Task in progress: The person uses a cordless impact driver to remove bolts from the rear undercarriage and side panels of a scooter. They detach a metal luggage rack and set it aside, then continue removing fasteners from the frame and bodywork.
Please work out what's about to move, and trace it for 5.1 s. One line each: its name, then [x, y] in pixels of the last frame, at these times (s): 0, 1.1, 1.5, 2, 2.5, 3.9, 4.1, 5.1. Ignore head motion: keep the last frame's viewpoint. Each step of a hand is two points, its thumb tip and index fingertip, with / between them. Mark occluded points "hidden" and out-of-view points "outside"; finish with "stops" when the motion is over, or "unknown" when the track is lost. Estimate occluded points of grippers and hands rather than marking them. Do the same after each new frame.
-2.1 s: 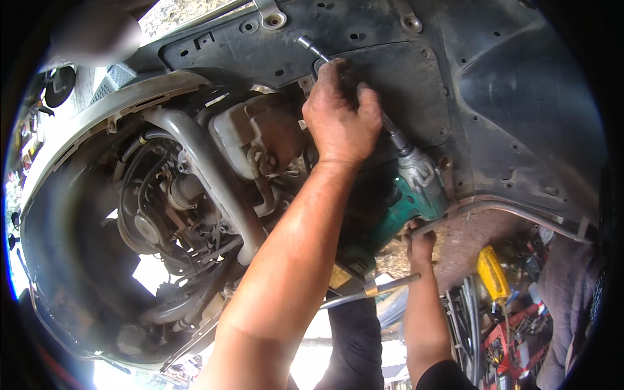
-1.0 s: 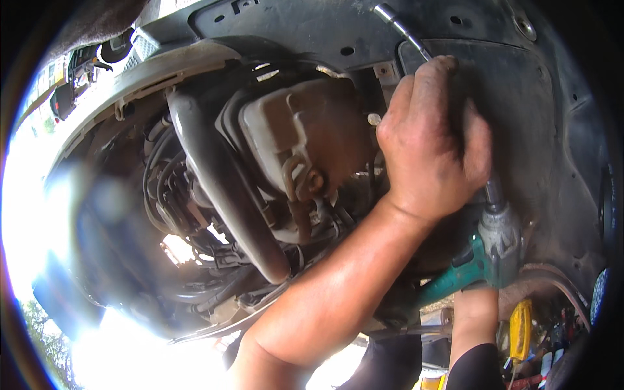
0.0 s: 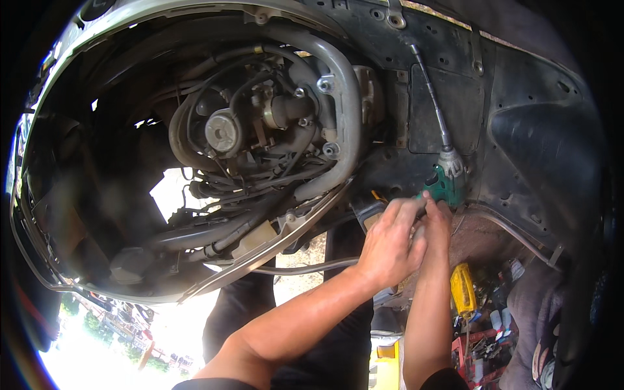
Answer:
teal impact driver with long socket extension: [446, 185] [443, 190] [448, 189] [442, 204] [315, 337] [144, 308] [116, 272] [78, 201]
left hand: [419, 231]/[420, 200] [93, 307]/[82, 293] [91, 292]/[82, 280] [91, 288]/[86, 277] [108, 299]/[94, 292] [95, 252]/[97, 247] [72, 222]/[75, 221] [72, 187]/[77, 182]
right hand: [425, 194]/[426, 194] [423, 185]/[431, 183] [421, 188]/[432, 186] [415, 212]/[419, 208] [297, 337]/[308, 333] [151, 315]/[157, 311] [126, 286]/[130, 281] [82, 207]/[88, 203]

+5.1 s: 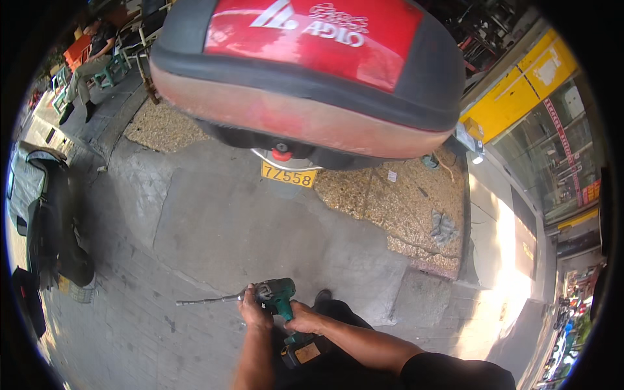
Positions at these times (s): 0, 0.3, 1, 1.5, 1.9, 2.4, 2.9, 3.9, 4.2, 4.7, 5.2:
teal impact driver with long socket extension: [276, 292] [330, 271] [390, 209] [390, 196] [388, 196] [388, 243] [330, 288] [136, 162] [158, 119] [205, 110] [223, 116]
dark green cordless drill with screwdriver bit: [375, 155] [375, 155] [375, 155] [372, 157] [373, 172] [420, 210] [393, 312] [243, 233] [213, 186] [227, 144] [242, 146]
left hand: [251, 285]/[252, 284] [333, 263]/[325, 260] [390, 203]/[383, 200] [390, 184]/[380, 182] [389, 187]/[378, 182] [386, 239]/[379, 230] [325, 283]/[318, 274] [128, 157]/[133, 152] [157, 112]/[161, 112] [209, 105]/[212, 105] [230, 112]/[230, 114]
right hand: [287, 325]/[288, 313] [331, 301]/[332, 290] [393, 193]/[394, 191] [381, 163]/[376, 154] [379, 187]/[381, 179] [414, 232]/[417, 222] [382, 316]/[385, 310] [235, 246]/[241, 246] [205, 197]/[211, 198] [218, 148]/[221, 154] [235, 147]/[240, 150]

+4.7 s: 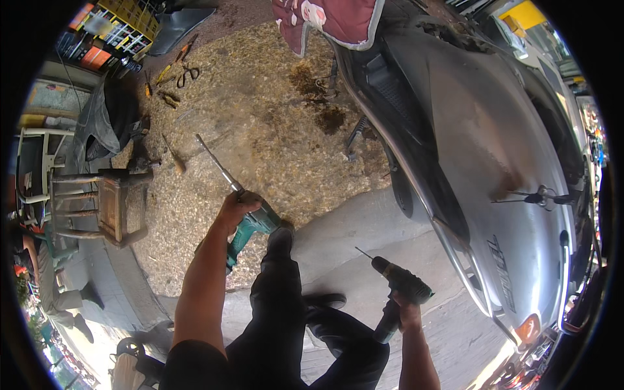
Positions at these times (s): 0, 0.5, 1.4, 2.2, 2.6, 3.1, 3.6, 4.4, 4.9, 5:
teal impact driver with long socket extension: [257, 218] [264, 176] [271, 178] stops
dark green cordless drill with screwdriver bit: [407, 285] [379, 233] [413, 253] [396, 242] [351, 227] [356, 223] stops
left hand: [258, 207]/[257, 199] [268, 160]/[267, 161] [447, 238]/[447, 220] [413, 214]/[410, 208] [370, 132]/[369, 131] [363, 85]/[365, 85] [362, 83]/[361, 86] [356, 82]/[365, 84] [331, 51]/[346, 53] [334, 43]/[345, 48]
right hand: [394, 294]/[396, 290] [369, 238]/[367, 230] [403, 258]/[401, 240] [386, 249]/[382, 235] [341, 223]/[338, 221] [408, 190]/[408, 177] [413, 161]/[415, 155] [414, 156]/[418, 153] [413, 174]/[416, 164] [421, 179]/[417, 169]

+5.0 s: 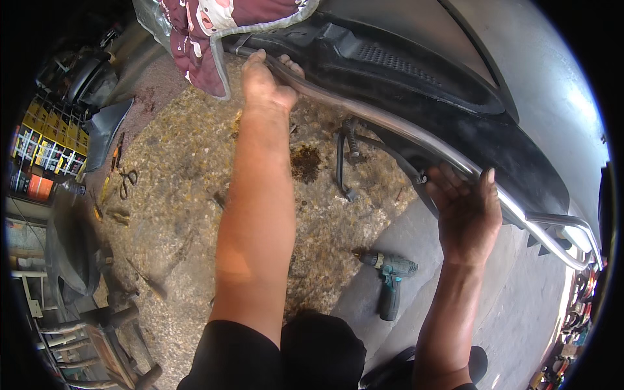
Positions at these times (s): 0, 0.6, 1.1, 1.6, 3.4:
maroon and grey quilted scooter wind cover: [215, 27] [215, 27] outside [109, 18] hidden
left hand: [263, 58]/[279, 56] [277, 74]/[291, 78] outside [182, 14]/[182, 24] unknown
right hand: [479, 170]/[463, 160] [482, 181]/[465, 171] [459, 186]/[439, 183] [371, 161]/[362, 165] unknown

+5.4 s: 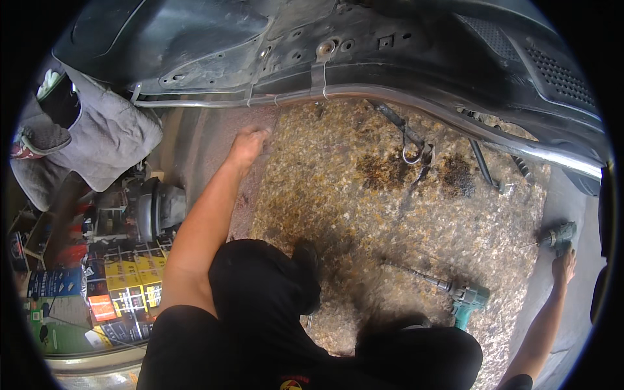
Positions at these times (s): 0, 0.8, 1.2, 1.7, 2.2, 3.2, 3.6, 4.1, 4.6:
dark green cordless drill with screwdriver bit: [560, 236] [477, 201] [292, 189] [273, 171] [272, 171] [271, 176] [267, 176] stops
left hand: [270, 129]/[269, 129] [316, 177]/[339, 183] [265, 121]/[273, 114] [261, 104]/[271, 102] stops
right hand: [562, 260]/[569, 246] [451, 245]/[469, 217] [309, 197]/[307, 168] [283, 182]/[288, 159] [271, 170]/[278, 166] [272, 182]/[283, 166] [271, 180]/[277, 170] stops

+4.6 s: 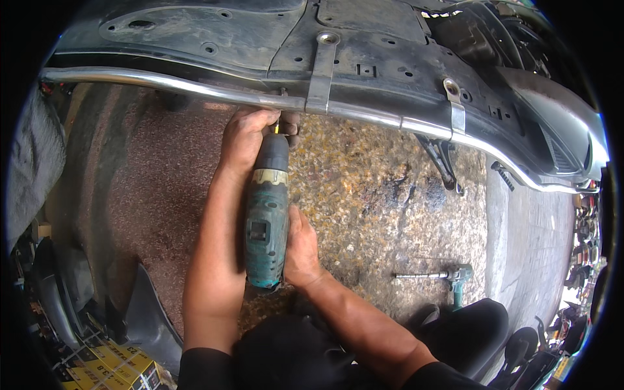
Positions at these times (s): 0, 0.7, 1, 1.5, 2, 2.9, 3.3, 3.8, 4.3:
dark green cordless drill with screwdriver bit: [266, 224] [289, 239] [303, 271] [322, 270] [336, 252] [322, 268] stops
long black scooter side skirt panel: hidden hidden hidden hidden hidden [410, 143] [435, 137] [448, 142] [432, 144]
left hand: [274, 112]/[290, 110] [274, 103]/[287, 102] [275, 98]/[297, 87] [273, 88]/[285, 78] [252, 100]/[260, 93] [252, 127]/[251, 108] [246, 126]/[239, 102] [235, 121]/[228, 105] [242, 116]/[242, 107]
right hand: [272, 229]/[282, 208] [310, 242]/[309, 228] [316, 259]/[316, 245] [335, 267]/[333, 252] [338, 273]/[346, 240] [346, 244]/[350, 228] [529, 172]/[519, 156] [541, 170]/[529, 145] [548, 169]/[534, 142]

